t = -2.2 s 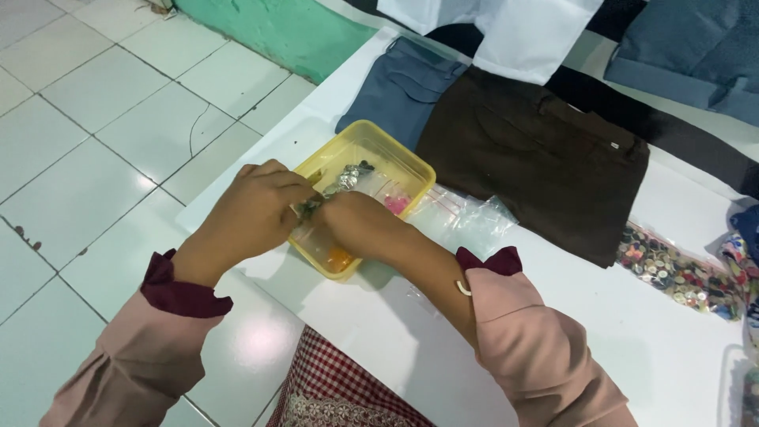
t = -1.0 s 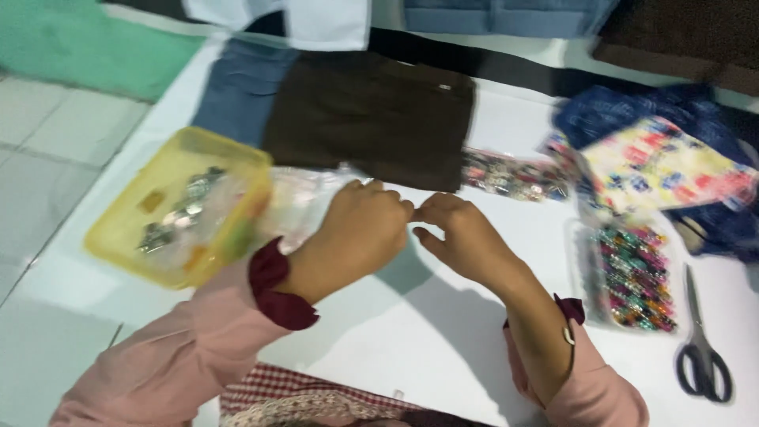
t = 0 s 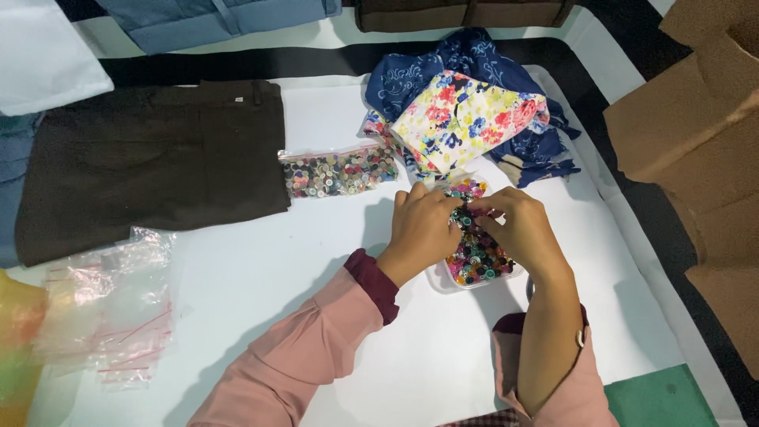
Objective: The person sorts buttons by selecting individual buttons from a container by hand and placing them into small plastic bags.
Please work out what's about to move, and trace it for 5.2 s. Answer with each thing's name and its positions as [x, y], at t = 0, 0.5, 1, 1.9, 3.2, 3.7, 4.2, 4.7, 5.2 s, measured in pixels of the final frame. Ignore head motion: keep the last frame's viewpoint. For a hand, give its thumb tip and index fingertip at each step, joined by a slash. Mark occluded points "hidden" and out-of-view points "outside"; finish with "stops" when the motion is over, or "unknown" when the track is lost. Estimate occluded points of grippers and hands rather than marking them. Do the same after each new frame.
black button: hidden hidden [450, 220] [326, 231] stops
black button: hidden hidden [465, 214] [337, 230] stops
black button: hidden hidden hidden hidden hidden hidden hidden [452, 210] [387, 208]
black button: hidden hidden hidden hidden hidden hidden hidden [463, 212] [446, 192]
left hand: [453, 223]/[458, 206] [456, 221]/[458, 214] [460, 220]/[459, 212] [321, 239]/[324, 230] [402, 224]/[410, 211] [447, 211]/[452, 205] [452, 213]/[457, 207] [457, 211]/[455, 203] [388, 217]/[382, 208]
right hand: [483, 222]/[468, 205] [474, 224]/[467, 207] [473, 223]/[467, 207] [345, 232]/[341, 227] [480, 202]/[480, 189] [472, 215]/[466, 206] [471, 215]/[467, 207] [463, 222]/[467, 212] [448, 196]/[455, 192]

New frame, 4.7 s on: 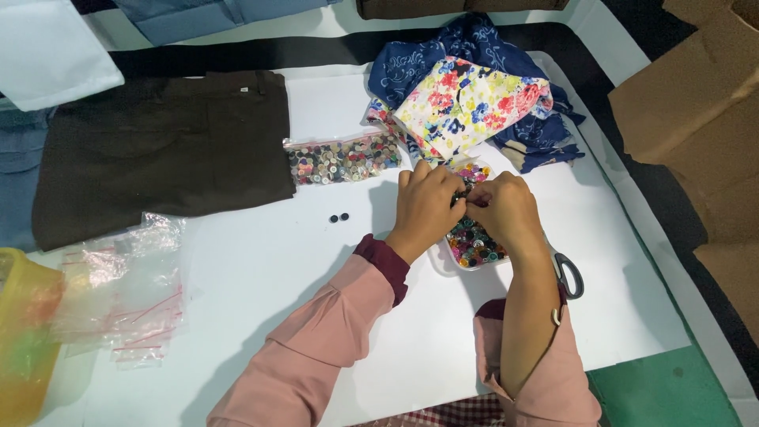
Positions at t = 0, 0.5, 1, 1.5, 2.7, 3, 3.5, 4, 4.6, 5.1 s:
black button: [457, 197] [392, 194] [332, 230] stops
black button: [467, 199] [451, 178] [349, 226] stops
black button: hidden hidden hidden hidden hidden hidden [448, 184] [348, 200] [328, 236] [329, 235]
black button: hidden hidden hidden hidden hidden hidden [467, 185] [392, 201] [343, 231] [344, 230]
left hand: [461, 197]/[460, 189] [393, 202]/[386, 194] [326, 240]/[324, 233] [326, 235]/[325, 229] [447, 182]/[448, 181] [447, 184]/[446, 184] [449, 187]/[444, 179] [347, 206]/[338, 202] [322, 242]/[323, 236] [343, 237]/[341, 224]
right hand: [468, 209]/[472, 199] [452, 182]/[459, 177] [353, 231]/[351, 224] [349, 226]/[348, 221] [472, 190]/[467, 177] [472, 191]/[471, 184] [473, 186]/[473, 183] [399, 204]/[393, 202] [347, 234]/[344, 233] [372, 217]/[366, 213]

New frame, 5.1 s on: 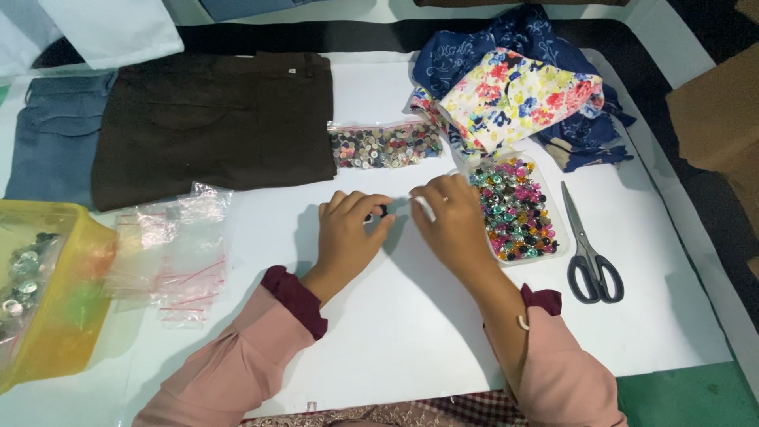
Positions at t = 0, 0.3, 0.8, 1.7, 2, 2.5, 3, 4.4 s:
black button: hidden hidden hidden hidden [491, 188] [393, 202] [368, 226] [367, 226]
black button: hidden hidden hidden hidden [498, 191] [416, 204] [387, 220] [385, 221]
left hand: [389, 218]/[388, 205] [446, 206]/[449, 195] [483, 186]/[482, 193] [485, 187]/[484, 190] [487, 189]/[492, 183] [394, 205]/[397, 194] [368, 232]/[369, 216] [183, 301]/[179, 278]
right hand: [419, 201]/[415, 196] [497, 182]/[496, 175] [511, 196]/[507, 191] [502, 196]/[501, 196] [495, 194]/[501, 192] [420, 207]/[416, 197] [393, 226]/[390, 220] [198, 279]/[199, 276]

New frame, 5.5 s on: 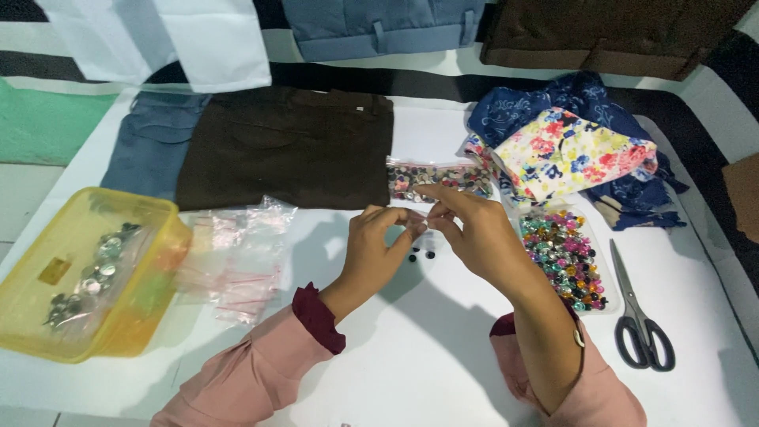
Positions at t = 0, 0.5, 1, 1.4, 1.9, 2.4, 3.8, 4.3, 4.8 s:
small clear zip bag: [422, 232] [411, 224] [407, 232] [410, 231] [392, 226] stops
black button: [415, 249] [415, 249] [415, 249] [415, 249] [415, 249] hidden [418, 241] [414, 213] hidden
left hand: [417, 228]/[418, 221] [408, 223]/[406, 225] [402, 233]/[403, 231] [421, 247]/[412, 211] [411, 232]/[398, 206] [402, 236]/[390, 206] [412, 240]/[398, 212] stops
right hand: [434, 223]/[417, 189] [423, 213]/[421, 205] [416, 228]/[408, 221] [421, 233]/[411, 222] [433, 251]/[430, 249] [419, 256]/[415, 248] [421, 249]/[416, 241] [419, 215]/[416, 204] [417, 211]/[413, 202]

